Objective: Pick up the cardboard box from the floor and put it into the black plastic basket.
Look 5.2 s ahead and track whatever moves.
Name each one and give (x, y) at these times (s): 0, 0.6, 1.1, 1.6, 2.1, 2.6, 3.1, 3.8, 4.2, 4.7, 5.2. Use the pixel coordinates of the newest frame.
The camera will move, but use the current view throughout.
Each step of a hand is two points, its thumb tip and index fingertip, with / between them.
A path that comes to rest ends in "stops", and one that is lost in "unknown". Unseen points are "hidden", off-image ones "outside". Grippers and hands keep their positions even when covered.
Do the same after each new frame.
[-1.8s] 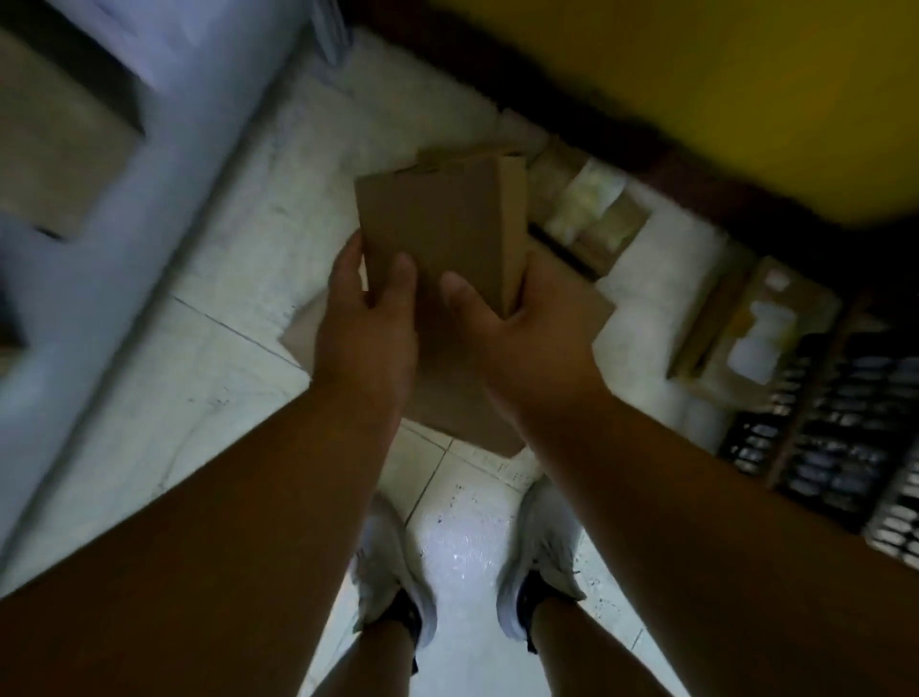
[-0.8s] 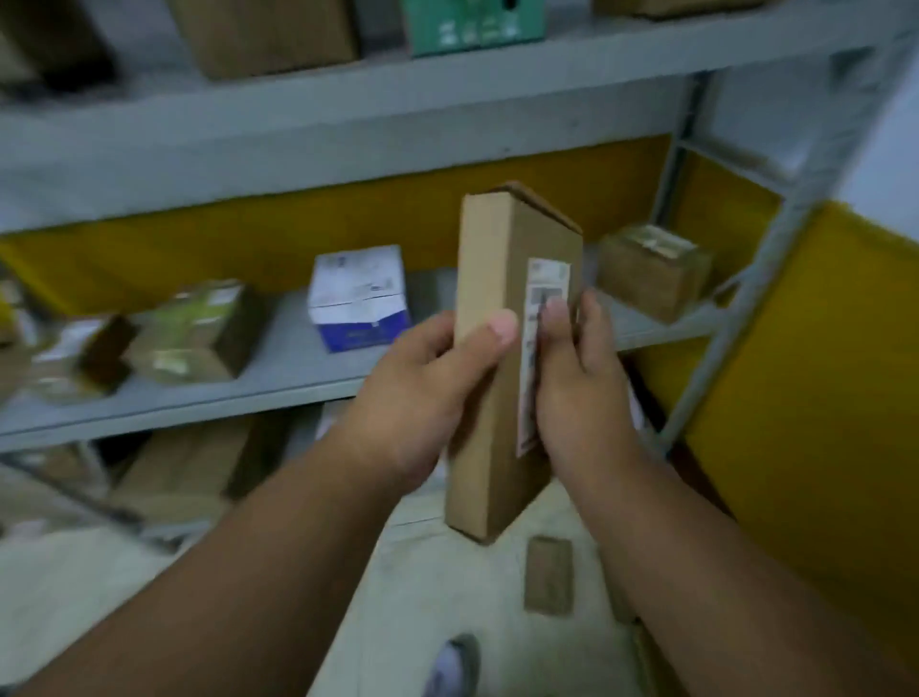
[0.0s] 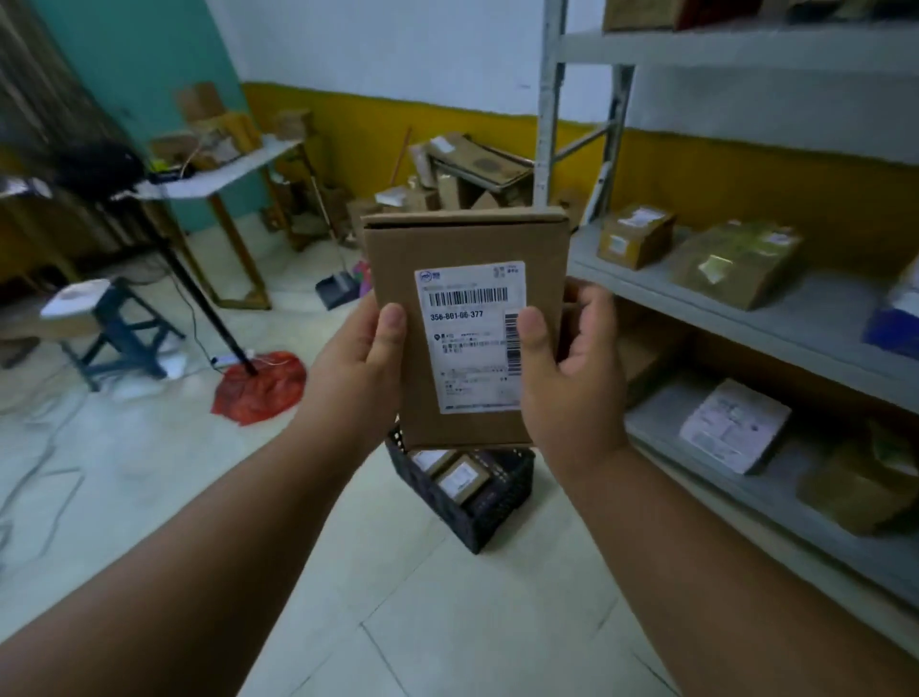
flat cardboard box with white shipping label: (468, 331) (421, 261) (444, 292) (452, 405) (457, 465) (450, 464) (448, 460) hidden hidden hidden hidden
left hand: (393, 303)/(419, 289) (366, 244)/(376, 223) (410, 274)/(417, 271) (437, 401)/(446, 404) (446, 466)/(452, 466) (437, 457)/(446, 453) (432, 450)/(446, 451) (431, 313)/(440, 311) (540, 346)/(554, 340) (835, 557)/(873, 549) outside
right hand: (522, 308)/(543, 291) (426, 246)/(445, 233) (452, 282)/(467, 282) (459, 416)/(467, 418) (466, 472)/(472, 478) (461, 474)/(464, 479) (456, 463)/(469, 471) (436, 325)/(454, 318) (532, 380)/(578, 378) (890, 677)/outside outside

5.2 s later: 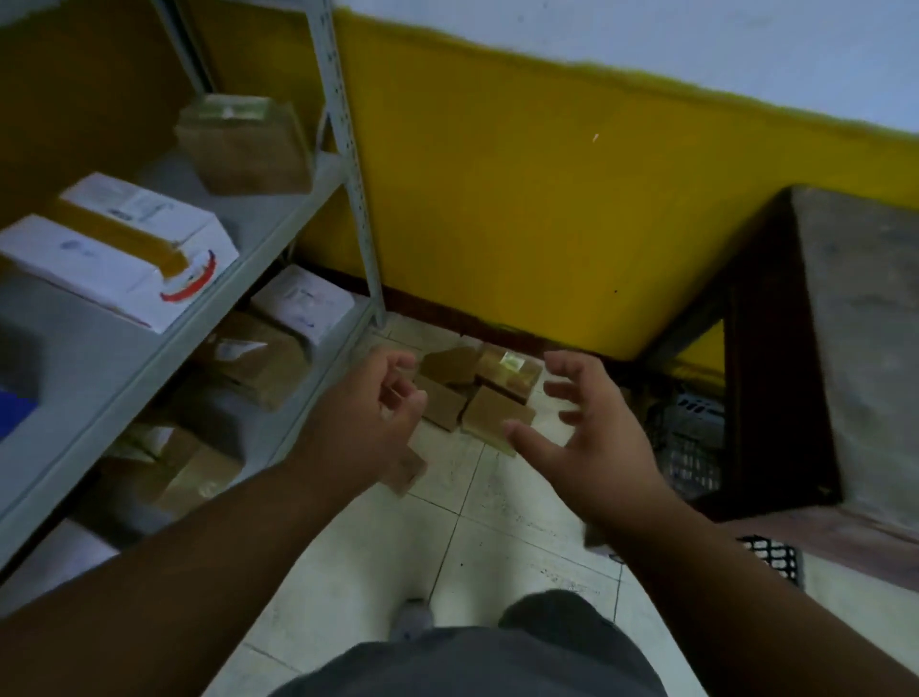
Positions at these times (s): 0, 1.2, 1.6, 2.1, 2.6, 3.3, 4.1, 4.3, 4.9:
flat cardboard box with red sticker at top right: (441, 404) (441, 404) (419, 411) (390, 304) (317, 55) outside hidden hidden hidden
left hand: (425, 392)/(420, 362) (430, 396)/(425, 396) (417, 405)/(410, 408) (389, 300)/(377, 296) outside/(274, 29) outside unknown
right hand: (501, 429)/(537, 358) (441, 406)/(449, 390) (423, 406)/(429, 404) (398, 282)/(409, 290) (347, 2)/(356, 32) outside unknown

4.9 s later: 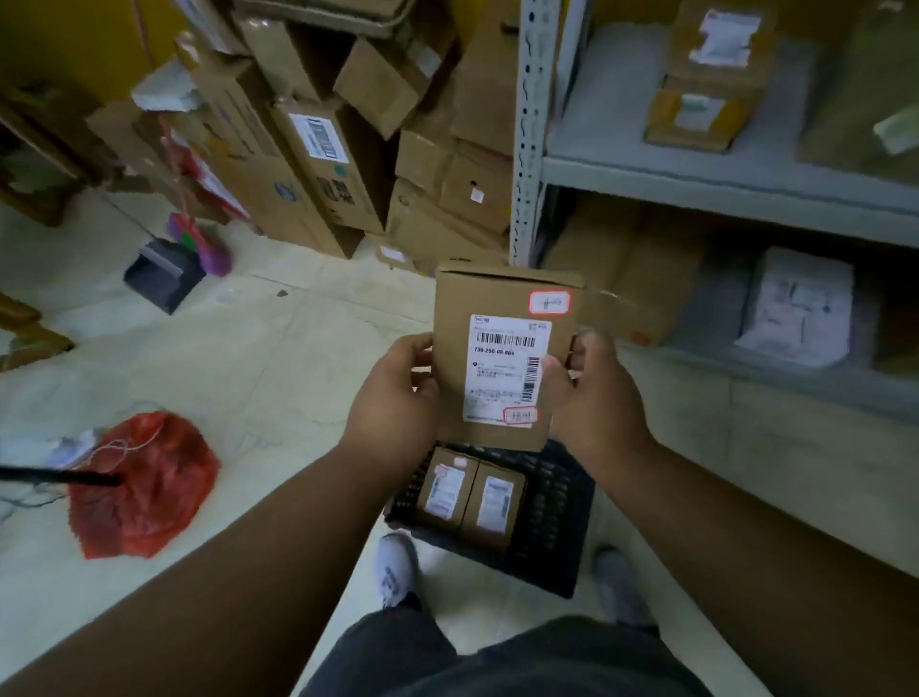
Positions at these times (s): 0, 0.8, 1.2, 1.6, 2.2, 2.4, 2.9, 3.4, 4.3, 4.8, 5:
flat cardboard box with red sticker at top right: (503, 356) (465, 486) (452, 489) (453, 492) hidden hidden hidden hidden hidden hidden hidden
left hand: (428, 376)/(443, 334) (442, 486)/(449, 478) (449, 488)/(442, 481) (445, 502)/(441, 487) (449, 431)/(473, 414) (495, 481)/(534, 463) unknown
right hand: (549, 354)/(560, 348) (470, 478)/(477, 475) (454, 479)/(458, 479) (446, 489)/(453, 488) (474, 444)/(496, 424) (531, 515)/(584, 488) unknown

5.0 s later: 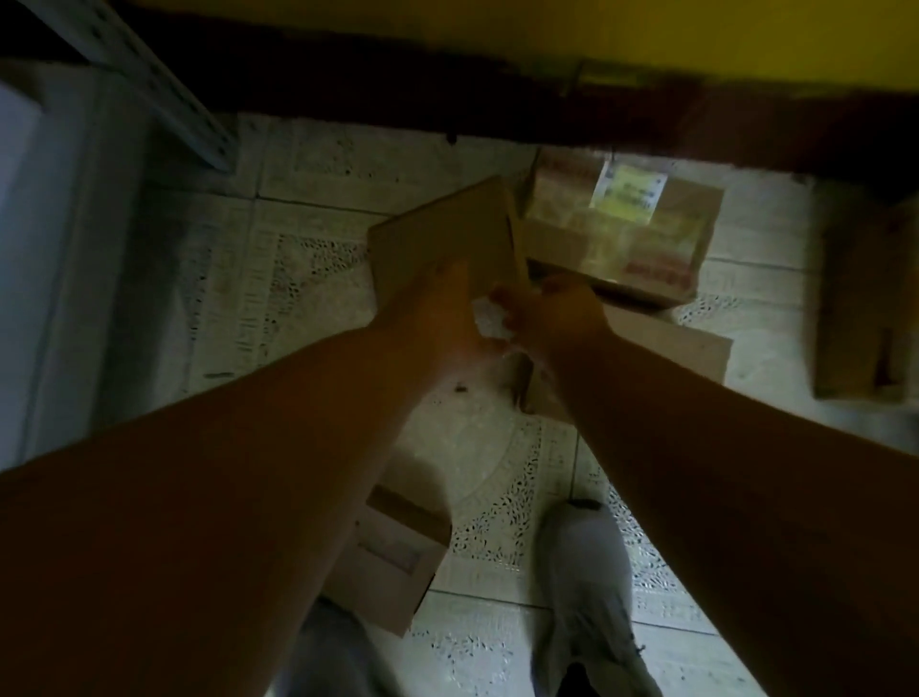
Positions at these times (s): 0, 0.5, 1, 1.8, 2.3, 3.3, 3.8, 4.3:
flat cardboard box with red sticker at top left: (445, 247) (405, 175) hidden hidden hidden hidden hidden hidden
left hand: (512, 344)/(469, 243) (417, 265)/(372, 191) unknown
right hand: (477, 285)/(500, 295) (424, 167)/(451, 207) unknown

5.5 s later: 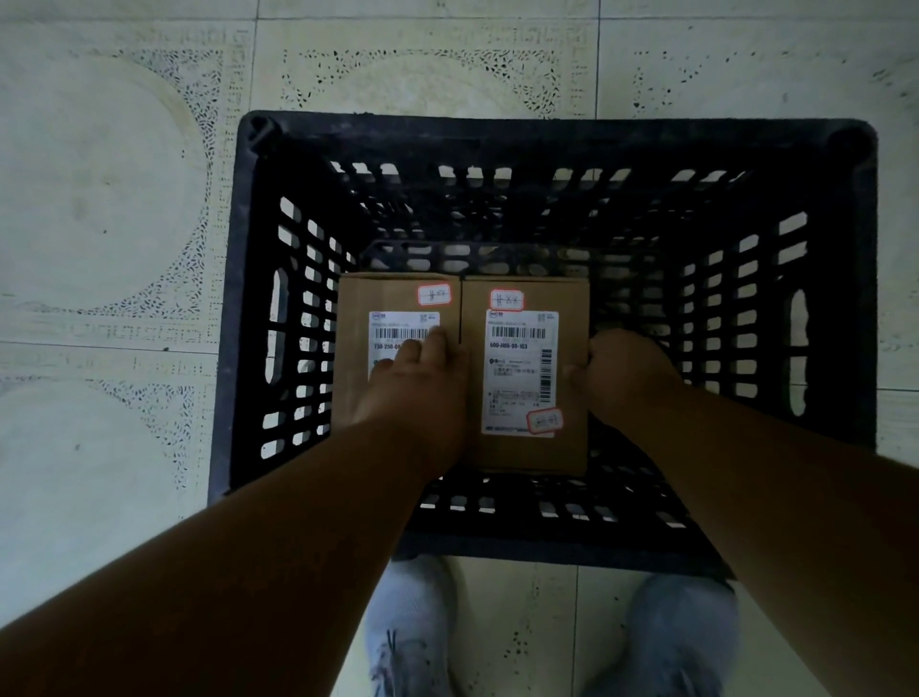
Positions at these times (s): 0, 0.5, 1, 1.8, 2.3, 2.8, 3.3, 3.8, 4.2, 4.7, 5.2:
flat cardboard box with red sticker at top left: (524, 374) (565, 438) (565, 438) hidden hidden hidden hidden hidden hidden hidden hidden

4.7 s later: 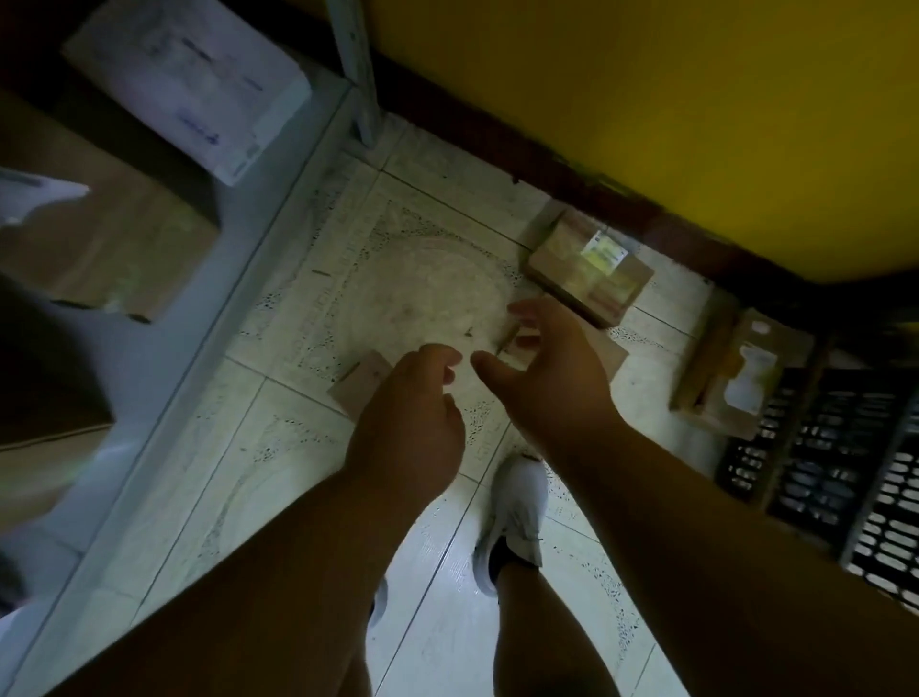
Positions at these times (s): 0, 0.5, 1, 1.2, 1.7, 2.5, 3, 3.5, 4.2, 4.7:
worn taped cardboard box with blue-topped label: (592, 352) (592, 352) (564, 349) (572, 343) (665, 219) hidden hidden hidden hidden hidden
left hand: (446, 386)/(452, 345) (546, 342)/(547, 324) (540, 345)/(519, 321) (546, 331)/(538, 323) outside/(725, 8) unknown
right hand: (469, 352)/(503, 302) (594, 320)/(625, 315) (573, 363)/(612, 368) (596, 334)/(617, 352) (731, 214)/(752, 210) unknown

